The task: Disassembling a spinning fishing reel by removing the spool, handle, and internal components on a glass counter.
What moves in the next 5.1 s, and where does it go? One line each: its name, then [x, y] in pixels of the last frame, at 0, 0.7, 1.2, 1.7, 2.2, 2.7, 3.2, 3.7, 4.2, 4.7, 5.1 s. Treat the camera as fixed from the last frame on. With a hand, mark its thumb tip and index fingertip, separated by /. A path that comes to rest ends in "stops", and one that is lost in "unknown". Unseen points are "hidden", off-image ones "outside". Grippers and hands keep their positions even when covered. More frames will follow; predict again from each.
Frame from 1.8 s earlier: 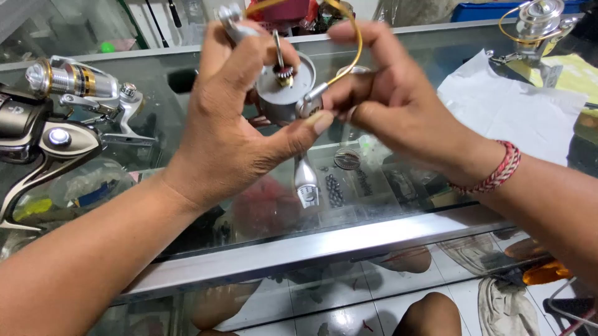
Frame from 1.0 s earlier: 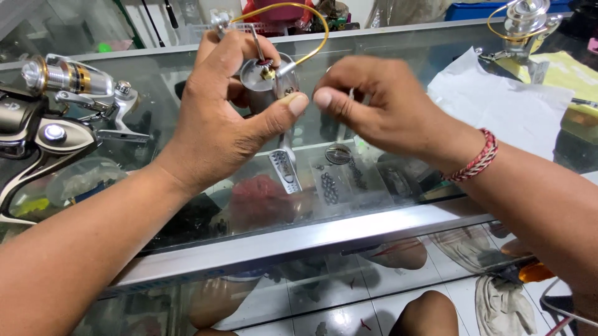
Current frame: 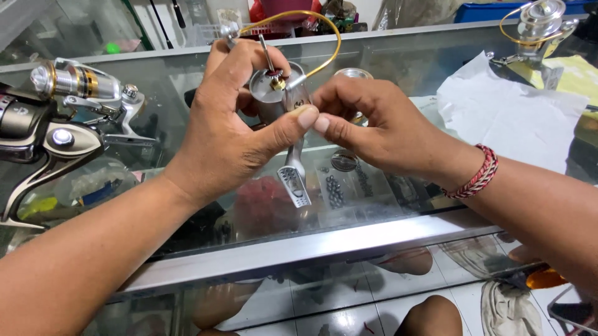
left hand: [312, 110]/[287, 78] [315, 111]/[287, 82] [314, 111]/[289, 81] [315, 111]/[290, 80] [317, 115]/[291, 86] [319, 118]/[291, 82] [319, 118]/[296, 80] [319, 118]/[292, 80] [318, 122]/[293, 83] stops
right hand: [314, 122]/[315, 123] [318, 113]/[322, 130] [314, 122]/[318, 113] [315, 121]/[322, 132] [338, 130]/[328, 74] [348, 113]/[330, 62] [350, 126]/[321, 73] [322, 109]/[311, 99] [309, 129]/[315, 123] [309, 132]/[317, 136] [311, 131]/[317, 132]

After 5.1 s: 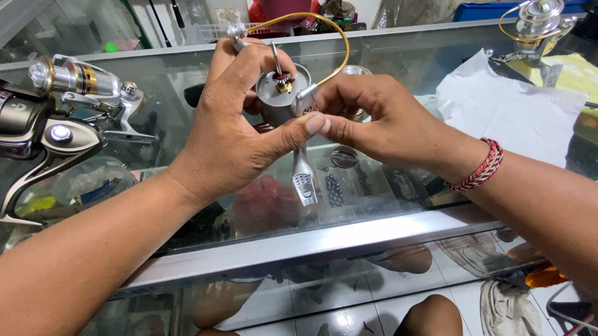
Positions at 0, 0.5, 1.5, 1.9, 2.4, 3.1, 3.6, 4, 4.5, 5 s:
right hand: [312, 126]/[318, 127] [311, 128]/[320, 135] [309, 133]/[317, 128] [310, 129]/[317, 133] [319, 115]/[324, 90] [312, 124]/[320, 73] [313, 126]/[321, 70] [316, 117]/[320, 74] [316, 119]/[321, 77] [313, 122]/[322, 85]

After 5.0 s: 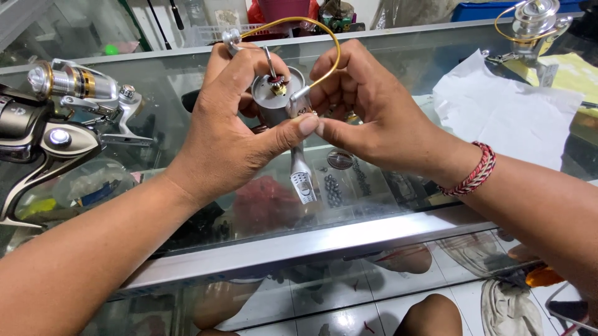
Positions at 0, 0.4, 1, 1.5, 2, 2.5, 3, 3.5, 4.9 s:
right hand: [307, 124]/[316, 86] [309, 118]/[317, 92] [307, 129]/[313, 95] [306, 124]/[314, 90] [305, 127]/[311, 86] [305, 129]/[311, 93] [304, 127]/[308, 95] [311, 115]/[310, 97] [304, 123]/[314, 133]

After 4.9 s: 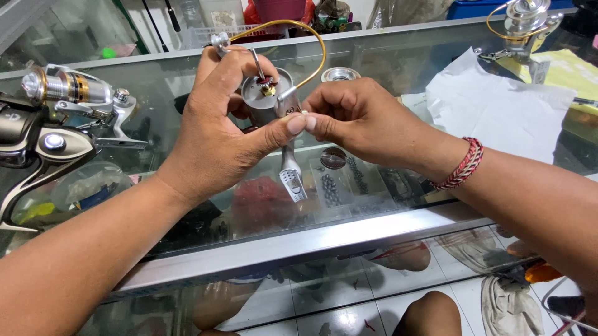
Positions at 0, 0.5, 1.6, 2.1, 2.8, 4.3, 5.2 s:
silver spinning reel body with gold bail: [270, 101] [270, 101] [257, 95] [253, 82] [277, 79] [279, 114] [287, 113]
chrome reel handle with black knob: [181, 103] [179, 105] [166, 119] [217, 117] [265, 116] [288, 173] [277, 191]
small chrome handle screw cap: hidden hidden hidden [307, 141] [327, 144] [324, 135] [324, 135]
left hand: [302, 117]/[274, 84] [303, 121]/[278, 84] [293, 104]/[260, 82] [277, 106]/[255, 45] [268, 130]/[251, 127] [296, 192]/[282, 176] [275, 208]/[272, 189]
right hand: [296, 123]/[307, 133] [299, 130]/[301, 115] [320, 133]/[308, 113] [306, 145]/[298, 138] [329, 134]/[320, 133] [350, 147]/[333, 149] [372, 148]/[338, 135]

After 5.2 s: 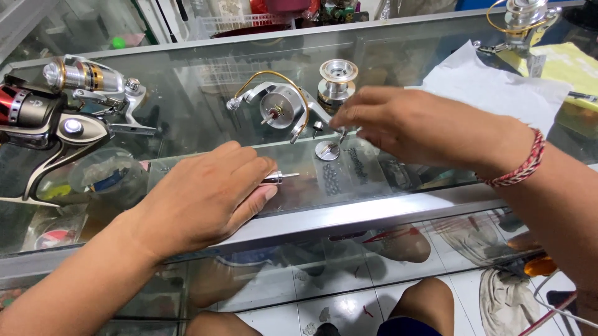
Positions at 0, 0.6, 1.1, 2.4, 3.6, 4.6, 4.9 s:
chrome reel handle with black knob: [272, 177] [303, 176] [316, 174] [301, 158] [304, 159] stops
small crumpled white tissue wad: hidden [371, 120] [342, 141] [305, 137] [313, 140] [347, 141] [347, 144]
left hand: [270, 193]/[268, 175] [300, 181]/[276, 172] [319, 182]/[306, 162] [298, 146]/[286, 173] [303, 149]/[285, 174] stops
right hand: [361, 139]/[330, 126] [379, 123]/[376, 123] [360, 138]/[337, 140] [318, 155]/[309, 143] [324, 160]/[317, 156] [319, 158]/[327, 161] [321, 165]/[327, 166]

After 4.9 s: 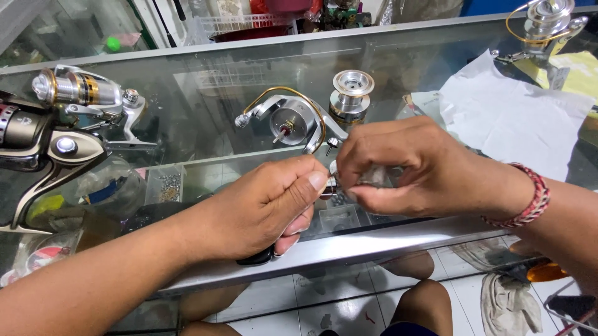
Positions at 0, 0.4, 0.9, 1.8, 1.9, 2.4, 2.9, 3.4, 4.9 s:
chrome reel handle with black knob: [327, 189] [327, 186] [309, 202] [316, 181] [315, 180] [321, 182] [321, 209] [320, 214] [266, 131]
small crumpled white tissue wad: [376, 175] [391, 168] [368, 158] [365, 176] [367, 179] [378, 170] [378, 188] [373, 202] [396, 136]
left hand: [325, 176]/[304, 206] [320, 181]/[308, 207] [326, 216]/[322, 182] [319, 201]/[326, 144] [321, 199]/[329, 144] [312, 200]/[323, 144] [316, 233]/[336, 186] [316, 233]/[315, 208] [278, 149]/[272, 106]
right hand: [345, 196]/[352, 198] [363, 190]/[372, 190] [344, 180]/[347, 170] [343, 198]/[346, 181] [344, 206]/[345, 178] [346, 187]/[351, 174] [353, 198]/[348, 195] [356, 193]/[346, 205] [385, 150]/[358, 141]

